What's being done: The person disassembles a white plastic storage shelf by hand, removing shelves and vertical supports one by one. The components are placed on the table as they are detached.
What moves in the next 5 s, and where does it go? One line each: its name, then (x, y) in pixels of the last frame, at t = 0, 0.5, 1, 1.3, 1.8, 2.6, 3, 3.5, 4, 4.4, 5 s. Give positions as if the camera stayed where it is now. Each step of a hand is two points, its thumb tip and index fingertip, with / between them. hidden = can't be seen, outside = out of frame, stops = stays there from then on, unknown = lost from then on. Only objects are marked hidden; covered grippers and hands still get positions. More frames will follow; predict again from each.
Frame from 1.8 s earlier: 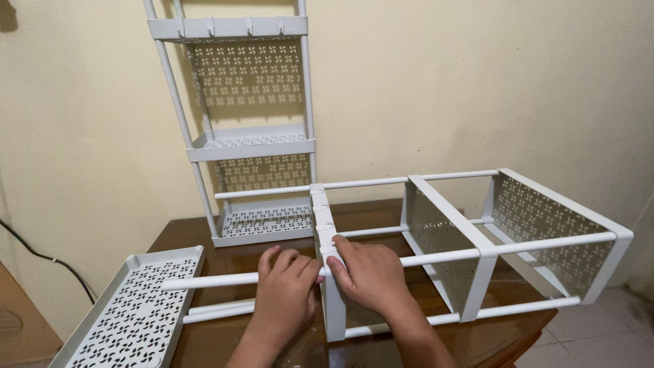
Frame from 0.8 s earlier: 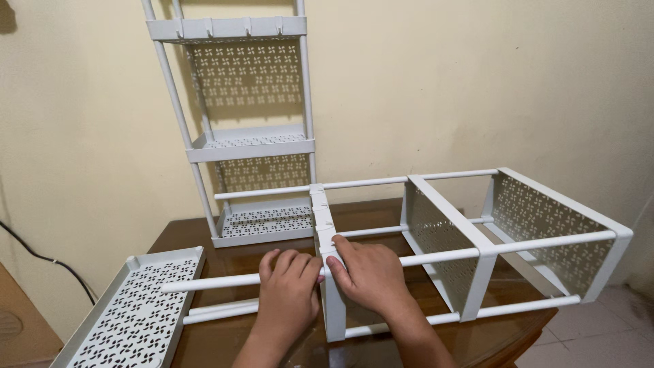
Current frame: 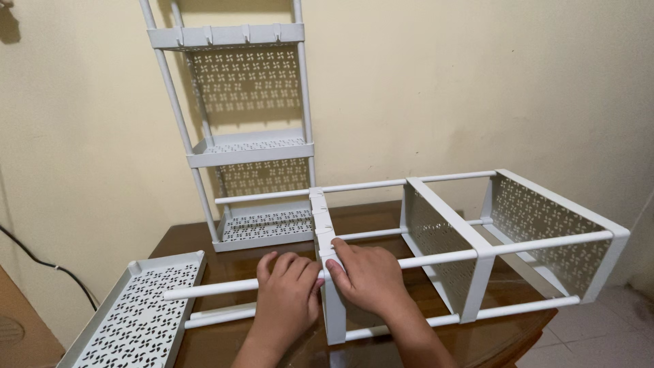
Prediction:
white plastic rod: (243, 285) (244, 287) (244, 284) (243, 284) (245, 289) (254, 310) (246, 320) (242, 326) (245, 324) (242, 318) (240, 319)
left hand: (317, 281)/(319, 267) (314, 281)/(317, 271) (311, 284)/(319, 267) (310, 284)/(319, 268) (315, 284)/(319, 268) (314, 323)/(322, 314) (305, 321)/(308, 312) (297, 317)/(295, 294) (312, 313)/(286, 290) (306, 303)/(284, 291) (291, 290)/(289, 286)

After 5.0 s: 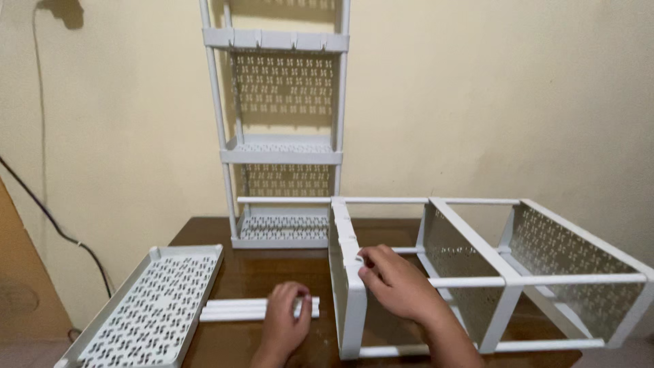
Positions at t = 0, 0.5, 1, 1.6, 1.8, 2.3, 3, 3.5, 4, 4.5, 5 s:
small white plastic hook: (354, 262) (350, 261) (352, 260) (352, 259) (352, 259) (352, 261) (350, 259) (346, 260) (326, 268) (327, 300) (311, 285)
left hand: (309, 297)/(308, 293) (342, 273)/(346, 257) (343, 268)/(347, 256) (340, 266)/(345, 256) (341, 266)/(345, 256) (341, 267)/(345, 258) (339, 266)/(343, 256) (336, 264)/(341, 257) (322, 269)/(328, 259) (326, 294)/(325, 290) (308, 283)/(305, 276)
right hand: (361, 270)/(361, 257) (355, 259)/(360, 261) (359, 266)/(363, 261) (357, 260)/(359, 261) (356, 260)/(359, 261) (356, 259)/(357, 261) (355, 260)/(356, 261) stops

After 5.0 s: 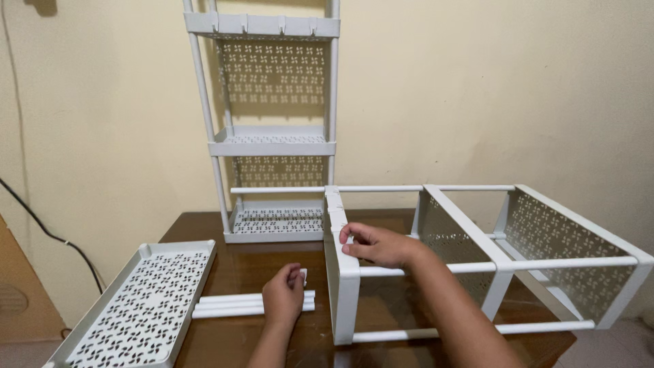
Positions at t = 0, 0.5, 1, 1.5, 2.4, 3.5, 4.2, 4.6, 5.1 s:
left hand: (301, 274)/(298, 266) (302, 275)/(301, 272) (296, 273)/(298, 271) (337, 296)/(335, 273) (332, 315)/(334, 314) (319, 236)/(323, 230) (321, 235)/(327, 230) stops
right hand: (343, 250)/(345, 248) (342, 250)/(345, 248) (341, 250)/(346, 249) (343, 250)/(347, 242) (337, 258)/(347, 245) (336, 237)/(339, 233) stops

